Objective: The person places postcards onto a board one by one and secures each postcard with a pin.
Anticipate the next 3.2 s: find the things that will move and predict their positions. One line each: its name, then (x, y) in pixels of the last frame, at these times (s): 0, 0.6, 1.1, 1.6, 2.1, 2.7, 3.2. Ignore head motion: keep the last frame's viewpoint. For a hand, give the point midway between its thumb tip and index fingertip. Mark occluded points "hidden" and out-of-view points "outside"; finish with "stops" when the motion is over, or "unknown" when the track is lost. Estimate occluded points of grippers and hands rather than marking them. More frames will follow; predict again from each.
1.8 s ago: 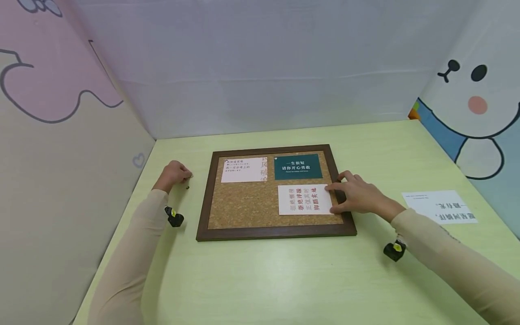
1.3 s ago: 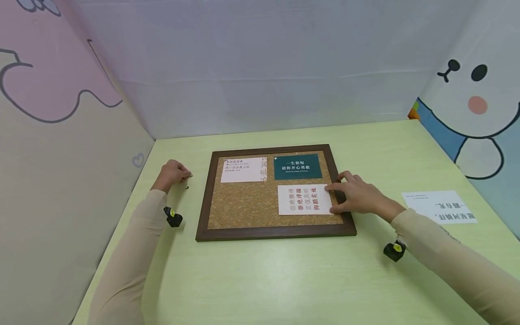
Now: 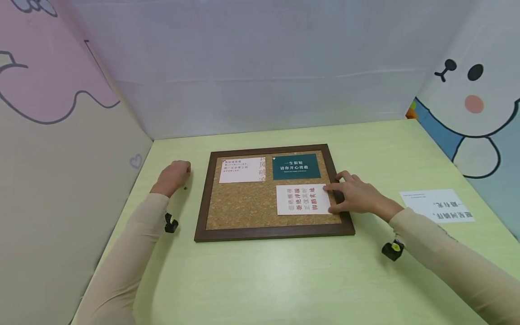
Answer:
small metal thumbtack: hidden (195, 168) (215, 165) (249, 169) (271, 179) (277, 187) (278, 187)
left hand: (186, 174) (192, 167) (212, 164) (247, 167) (267, 178) (276, 185) (275, 184)

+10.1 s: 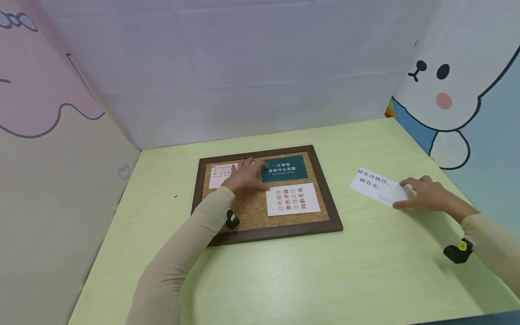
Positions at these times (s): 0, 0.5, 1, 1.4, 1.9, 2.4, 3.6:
white postcard with dark characters: (380, 189) (380, 190) (380, 189) (380, 189) (379, 190) (379, 188) (375, 172)
right hand: (398, 195) (403, 196) (402, 195) (402, 194) (402, 191) (404, 186) (399, 167)

